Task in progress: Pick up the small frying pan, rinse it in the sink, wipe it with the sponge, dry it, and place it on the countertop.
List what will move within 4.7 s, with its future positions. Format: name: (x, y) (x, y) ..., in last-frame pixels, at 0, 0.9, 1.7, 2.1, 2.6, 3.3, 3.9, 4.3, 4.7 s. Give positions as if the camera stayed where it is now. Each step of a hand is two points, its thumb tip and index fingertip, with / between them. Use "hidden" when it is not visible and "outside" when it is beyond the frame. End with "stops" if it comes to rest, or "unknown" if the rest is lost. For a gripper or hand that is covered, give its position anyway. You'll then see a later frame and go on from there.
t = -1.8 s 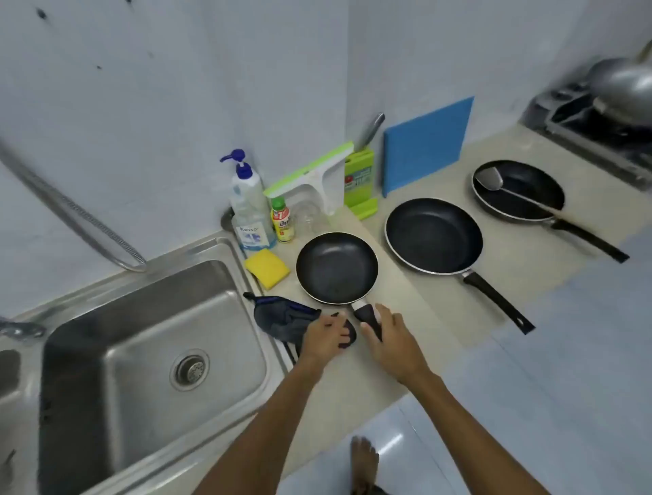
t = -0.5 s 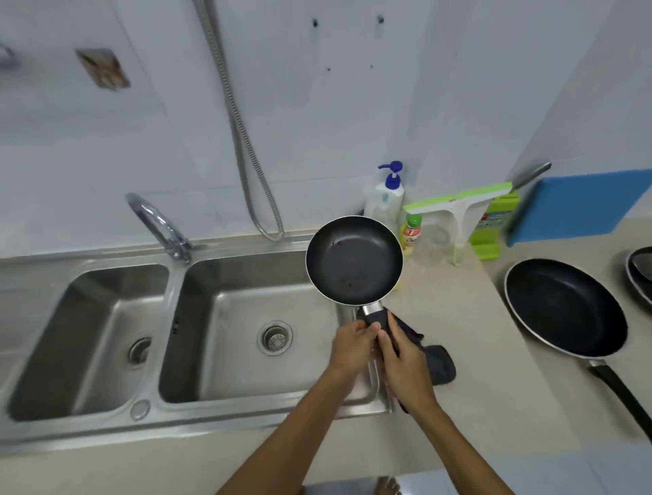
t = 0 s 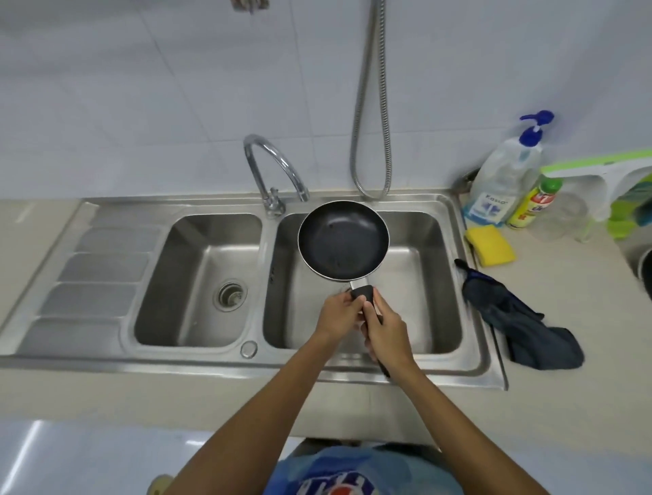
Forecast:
small black frying pan: (343, 241) (327, 237) (321, 238) (326, 239) (327, 239) (328, 239) (357, 240) (356, 247) (348, 250)
yellow sponge: (490, 246) (490, 246) (490, 246) (490, 246) (490, 246) (490, 246) (479, 235) (478, 236) (456, 231)
left hand: (362, 299)/(370, 305) (270, 211)/(272, 194) (260, 222)/(266, 211) (259, 195)/(267, 195) (303, 250)/(300, 264) (362, 283)/(370, 302) (388, 287)/(390, 300) (388, 289)/(392, 305) (372, 292)/(379, 311)
right hand: (367, 301)/(365, 285) (356, 290)/(356, 273) (350, 291)/(351, 274) (357, 289)/(356, 272) (351, 292)/(353, 278) (364, 295)/(361, 295) (476, 255)/(489, 245) (473, 251)/(485, 240) (458, 239)/(467, 229)

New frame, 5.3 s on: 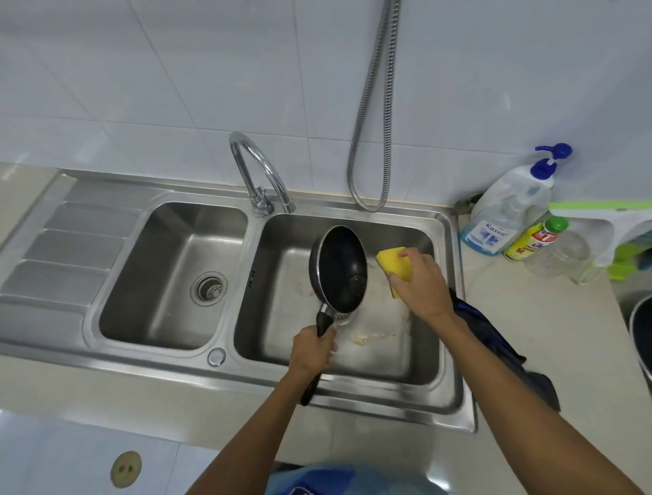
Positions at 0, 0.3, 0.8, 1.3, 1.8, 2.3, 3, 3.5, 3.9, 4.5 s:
small black frying pan: (339, 269) (329, 269) (341, 261) (335, 262) (332, 250) (330, 262) (333, 258) (337, 270) (344, 271) (331, 272)
yellow sponge: (395, 264) (345, 255) (341, 237) (344, 244) (339, 229) (339, 242) (326, 264) (326, 274) (326, 281) (326, 291)
left hand: (335, 324)/(333, 344) (332, 323)/(319, 349) (333, 317)/(317, 340) (330, 319)/(315, 343) (330, 307)/(317, 329) (325, 317)/(312, 341) (329, 312)/(319, 335) (330, 324)/(321, 346) (336, 325)/(327, 346) (326, 325)/(316, 347)
right hand: (391, 277)/(399, 258) (351, 271)/(351, 251) (355, 246)/(346, 240) (365, 259)/(353, 249) (323, 246)/(347, 230) (319, 255)/(347, 243) (316, 266)/(341, 269) (347, 255)/(343, 246) (333, 246)/(344, 269) (331, 304)/(323, 280)

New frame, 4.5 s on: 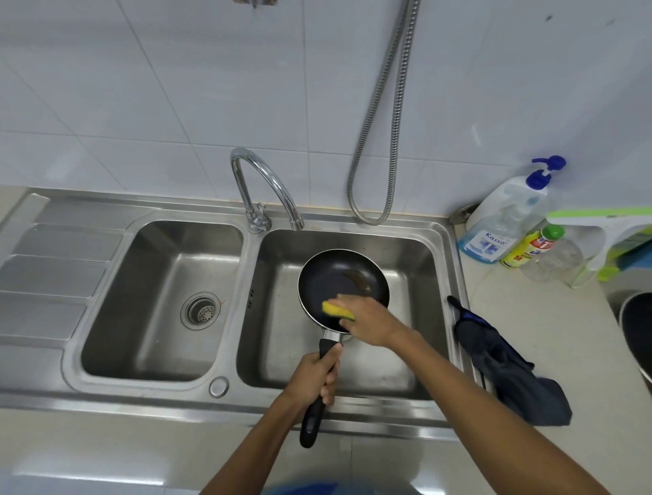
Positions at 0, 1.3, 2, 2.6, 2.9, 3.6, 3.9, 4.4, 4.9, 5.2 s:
small black frying pan: (343, 290) (353, 286) (367, 289) (381, 285) (380, 287) (339, 280) (336, 267) (326, 268) (316, 273) (318, 273)
yellow sponge: (337, 309) (456, 282) (486, 283) (479, 275) (492, 283) (486, 285) stops
chrome faucet lever: (260, 216) (260, 216) (260, 216) (260, 216) (260, 216) (260, 216) (260, 216) (259, 217) (264, 233) (262, 236)
left hand: (343, 346)/(334, 370) (367, 349)/(360, 361) (387, 352)/(382, 365) (402, 350)/(397, 366) (403, 345)/(401, 370) (359, 329)/(386, 342) (275, 280)/(276, 284) (264, 243)/(262, 225) (262, 279)/(268, 254) (273, 304)/(270, 300)
right hand: (342, 322)/(331, 298) (463, 297)/(461, 278) (478, 296)/(487, 275) (475, 283)/(488, 270) (461, 292)/(479, 280) (369, 327)/(360, 362) (361, 327)/(355, 361) (355, 330)/(350, 362) (339, 331)/(335, 359) (339, 328)/(333, 357)

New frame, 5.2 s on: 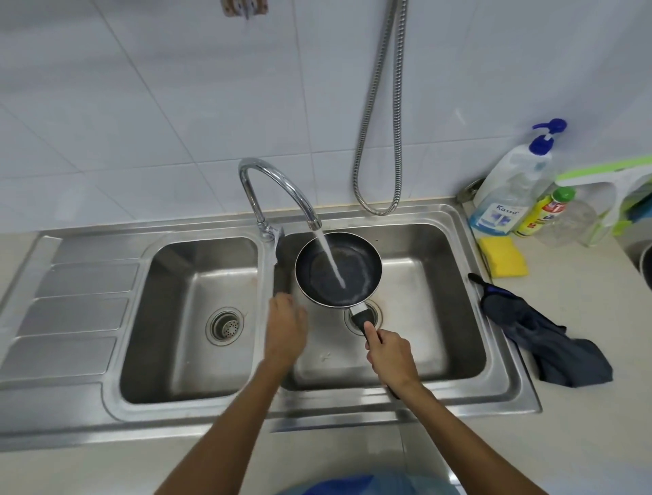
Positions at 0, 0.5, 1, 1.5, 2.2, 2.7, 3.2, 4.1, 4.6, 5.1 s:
small black frying pan: (338, 269) (339, 280) (324, 291) (338, 286) (319, 308) (332, 305) (338, 294) (341, 299) (344, 296) (347, 290)
left hand: (299, 307)/(295, 304) (375, 326)/(384, 340) (364, 334)/(368, 347) (370, 330)/(375, 343) (353, 338)/(359, 357) (356, 341)/(366, 354) (363, 342)/(375, 353) (365, 349)/(377, 358) (369, 346)/(382, 356) (314, 316)/(316, 333)
right hand: (368, 321)/(367, 350) (376, 334)/(372, 353) (363, 342)/(365, 363) (370, 337)/(367, 361) (354, 343)/(363, 368) (356, 340)/(364, 368) (366, 340)/(372, 360) (371, 347)/(376, 366) (374, 345)/(381, 366) (376, 342)/(384, 366)

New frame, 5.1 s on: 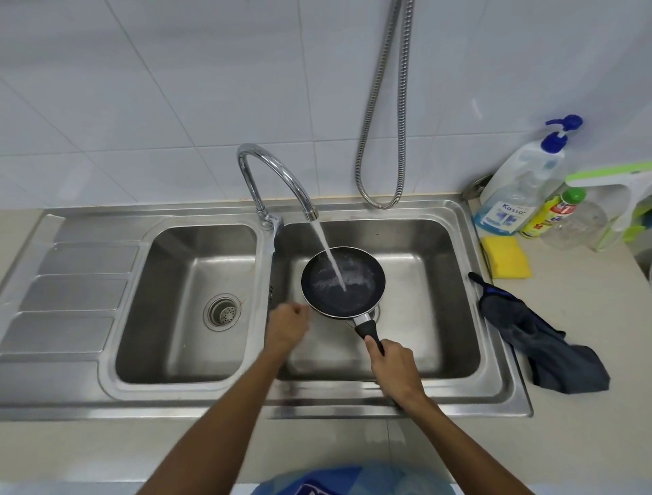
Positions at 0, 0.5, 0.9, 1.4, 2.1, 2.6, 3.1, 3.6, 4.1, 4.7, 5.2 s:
small black frying pan: (343, 283) (345, 286) (350, 282) (357, 289) (364, 265) (336, 280) (373, 286) (397, 277) (432, 274) (396, 271) (413, 259)
dark grey and blue cloth: (539, 342) (539, 342) (539, 342) (539, 342) (539, 342) (539, 342) (539, 342) (535, 334) (495, 262) (401, 246) (406, 238)
chrome faucet lever: (275, 231) (271, 233) (273, 224) (272, 211) stops
left hand: (309, 307)/(310, 324) (271, 259)/(247, 220) (276, 259)/(258, 216) (279, 204)/(264, 206) (327, 295)/(319, 305) (372, 325)/(398, 349) (419, 327)/(425, 342) (433, 339)/(430, 351) (442, 348)/(434, 369) (402, 348)/(393, 374) (410, 333)/(401, 359)
right hand: (370, 336)/(376, 361) (373, 339)/(380, 365) (380, 337)/(388, 361) (390, 343)/(404, 362) (413, 343)/(423, 337) (392, 357)/(406, 344) (424, 337)/(431, 345) (523, 355)/(526, 324) (511, 259)/(513, 237) (416, 272)/(414, 258) (401, 253)/(396, 233)

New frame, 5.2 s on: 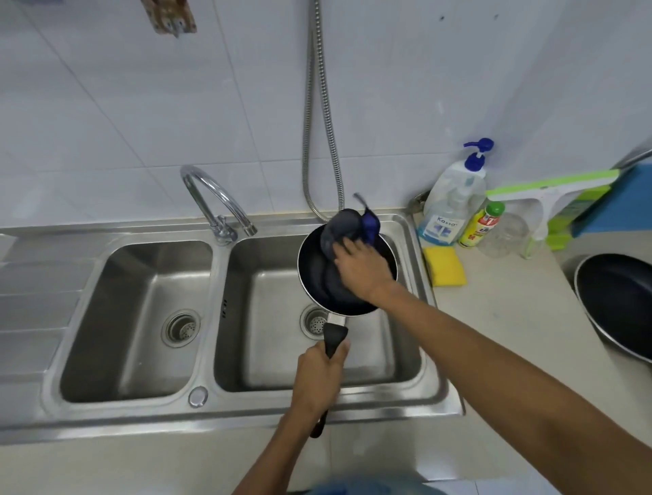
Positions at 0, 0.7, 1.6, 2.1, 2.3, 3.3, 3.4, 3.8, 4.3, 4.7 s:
small black frying pan: (346, 269) (367, 279) (364, 291) (393, 275) (388, 271) (543, 301) (558, 302) (577, 318) (582, 320) (575, 314)
dark grey and blue cloth: (347, 250) (363, 259) (423, 334) (484, 366) (484, 380) stops
left hand: (343, 339)/(336, 364) (357, 344)/(344, 367) (366, 358)/(359, 376) (405, 340)/(411, 376) (415, 337)/(424, 363) (575, 379)/(576, 416) (593, 376)/(580, 406) (613, 383)/(607, 416) (604, 385)/(609, 417) (593, 378)/(598, 410)
right hand: (340, 264)/(338, 246) (355, 268)/(354, 249) (434, 315)/(421, 310) (460, 388)/(469, 369) (454, 366)/(444, 360) (583, 419)/(573, 387) (604, 418)/(592, 386) (640, 424)/(616, 392) (626, 422)/(608, 392) (611, 417)/(596, 388)

